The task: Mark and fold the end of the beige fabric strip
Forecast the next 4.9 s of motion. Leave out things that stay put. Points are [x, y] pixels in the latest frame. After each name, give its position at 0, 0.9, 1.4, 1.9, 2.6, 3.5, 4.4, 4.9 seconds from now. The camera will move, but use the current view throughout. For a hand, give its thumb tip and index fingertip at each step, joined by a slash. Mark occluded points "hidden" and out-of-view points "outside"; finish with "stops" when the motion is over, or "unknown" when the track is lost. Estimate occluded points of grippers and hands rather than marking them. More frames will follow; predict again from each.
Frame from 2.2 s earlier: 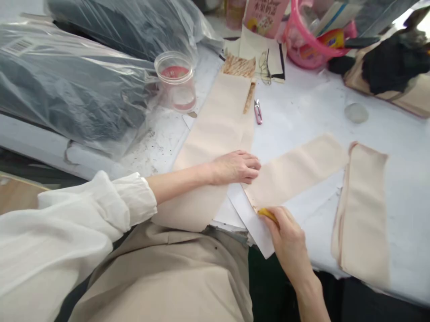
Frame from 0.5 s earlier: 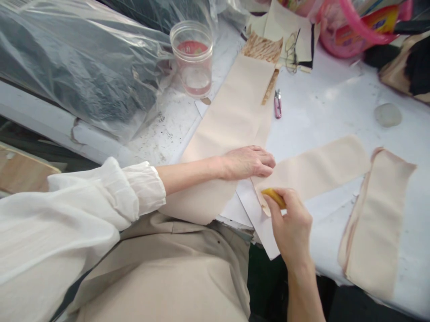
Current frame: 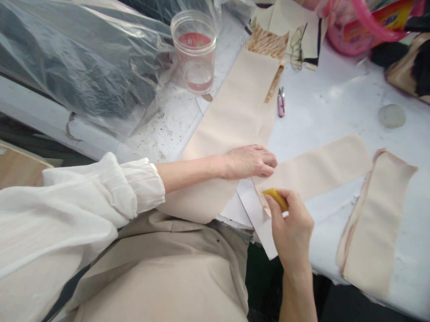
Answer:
yellow square block: [276, 198] [277, 197] [275, 201] [267, 192] [258, 195] [263, 196] [283, 221] [286, 223]
beige fabric strip: [316, 168] [311, 156] [318, 186] [314, 187] stops
left hand: [269, 177]/[263, 177] [266, 180]/[265, 181] [270, 176]/[267, 177] [282, 182]/[292, 177] stops
right hand: [269, 195]/[270, 195] [272, 197]/[274, 196] [274, 197]/[275, 197] [263, 189]/[264, 188] [255, 195]/[251, 196] [263, 196]/[262, 197] [272, 216]/[276, 216] [274, 217]/[277, 217]

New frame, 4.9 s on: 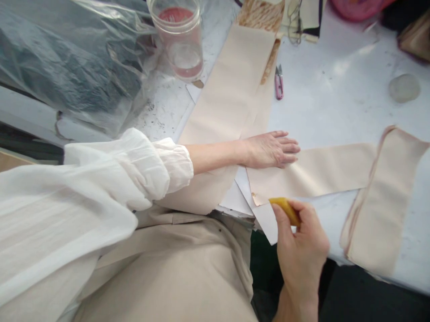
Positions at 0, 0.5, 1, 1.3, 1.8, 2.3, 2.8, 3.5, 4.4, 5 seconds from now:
yellow square block: [286, 209] [278, 204] [275, 205] [257, 202] [261, 199] [263, 200] [263, 199] [287, 210] [261, 205] [307, 256]
right hand: [273, 204]/[277, 203] [267, 200]/[270, 199] [271, 205]/[273, 205] [258, 206]/[252, 207] [258, 199]/[254, 200] [261, 197]/[259, 198] [261, 198]/[258, 200] [274, 206]/[278, 205] [255, 205]/[251, 206] [295, 248]/[294, 249]

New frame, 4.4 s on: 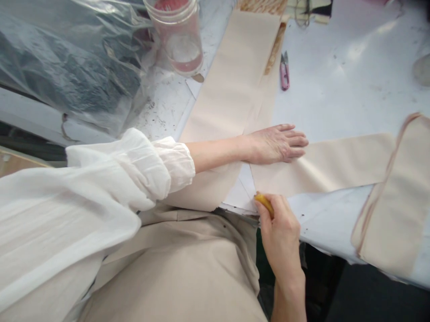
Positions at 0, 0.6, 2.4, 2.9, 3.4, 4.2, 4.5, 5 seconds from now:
yellow square block: [265, 202] [313, 253] hidden hidden [329, 211] [335, 220] stops
beige fabric strip: [322, 166] [324, 174] [394, 207] [394, 207] [394, 207] [368, 179] [361, 166] [363, 161]
right hand: [258, 202]/[255, 203] [302, 246]/[301, 246] outside unknown

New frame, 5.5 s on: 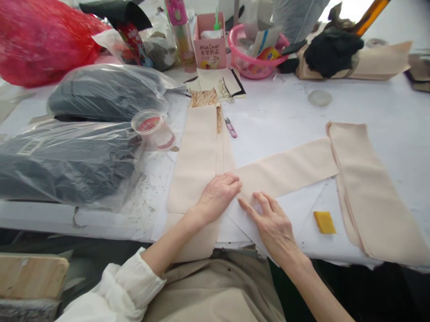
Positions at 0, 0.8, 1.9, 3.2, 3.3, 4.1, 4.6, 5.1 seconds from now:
beige fabric strip: [286, 173] [281, 173] [284, 174] [294, 175] [295, 175] [295, 180] [286, 180] [283, 183]
left hand: [239, 192]/[240, 188] [245, 191]/[245, 181] [245, 188]/[246, 181] [243, 196]/[243, 182] [245, 191]/[244, 181] [241, 193]/[240, 190] [233, 208]/[236, 205] [232, 210]/[237, 206]
right hand: [256, 213]/[242, 199] [251, 216]/[239, 201] [248, 197]/[243, 182] [247, 209]/[241, 206] [248, 209]/[242, 206] [289, 256]/[286, 281] [336, 316]/[333, 307] [335, 309]/[320, 303]

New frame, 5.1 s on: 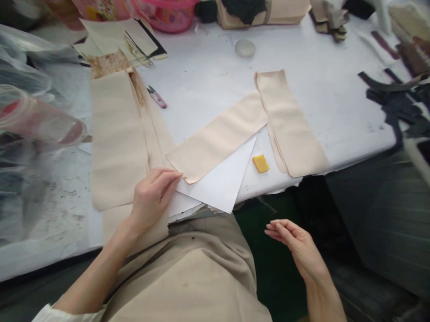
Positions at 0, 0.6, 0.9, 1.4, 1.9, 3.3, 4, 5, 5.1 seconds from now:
beige fabric strip: [218, 139] [222, 135] [223, 133] [223, 135] [224, 135] [227, 138] [226, 140] [225, 156] [225, 158]
left hand: [178, 181]/[183, 176] [182, 177]/[184, 175] [193, 180]/[185, 175] [195, 183]/[189, 168] [194, 180]/[191, 166] [199, 184]/[193, 167] [198, 184]/[191, 170] [205, 211]/[205, 220] [206, 212]/[203, 228]
right hand: [277, 222]/[271, 224] [233, 194]/[228, 190] [202, 184]/[190, 176] [205, 183]/[191, 177] [209, 184]/[193, 177] [211, 185]/[195, 178] [213, 186]/[210, 181] [202, 213]/[204, 230] [203, 219]/[205, 235]

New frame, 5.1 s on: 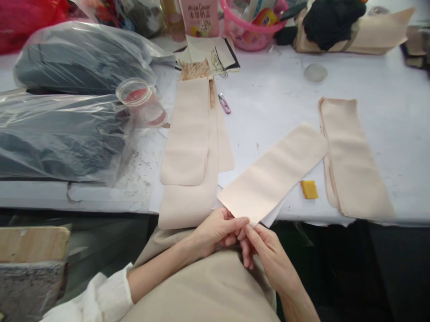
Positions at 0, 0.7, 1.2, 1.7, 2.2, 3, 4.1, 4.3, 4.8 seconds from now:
beige fabric strip: [276, 174] [271, 184] [270, 185] [273, 186] [265, 183] stops
left hand: [251, 219]/[240, 232] [255, 255]/[247, 270] [243, 263]/[242, 277] [258, 261]/[245, 275] [249, 258]/[249, 283] [249, 269]/[248, 285] [250, 250]/[243, 274] [250, 248]/[242, 276] [249, 245]/[238, 273]
right hand: [245, 223]/[240, 239] [253, 252]/[247, 275] [251, 258]/[245, 282] [252, 257]/[248, 280] [252, 257]/[252, 283] [251, 259]/[250, 286] [246, 252]/[243, 256] [245, 251]/[245, 264] [249, 256]/[246, 260]

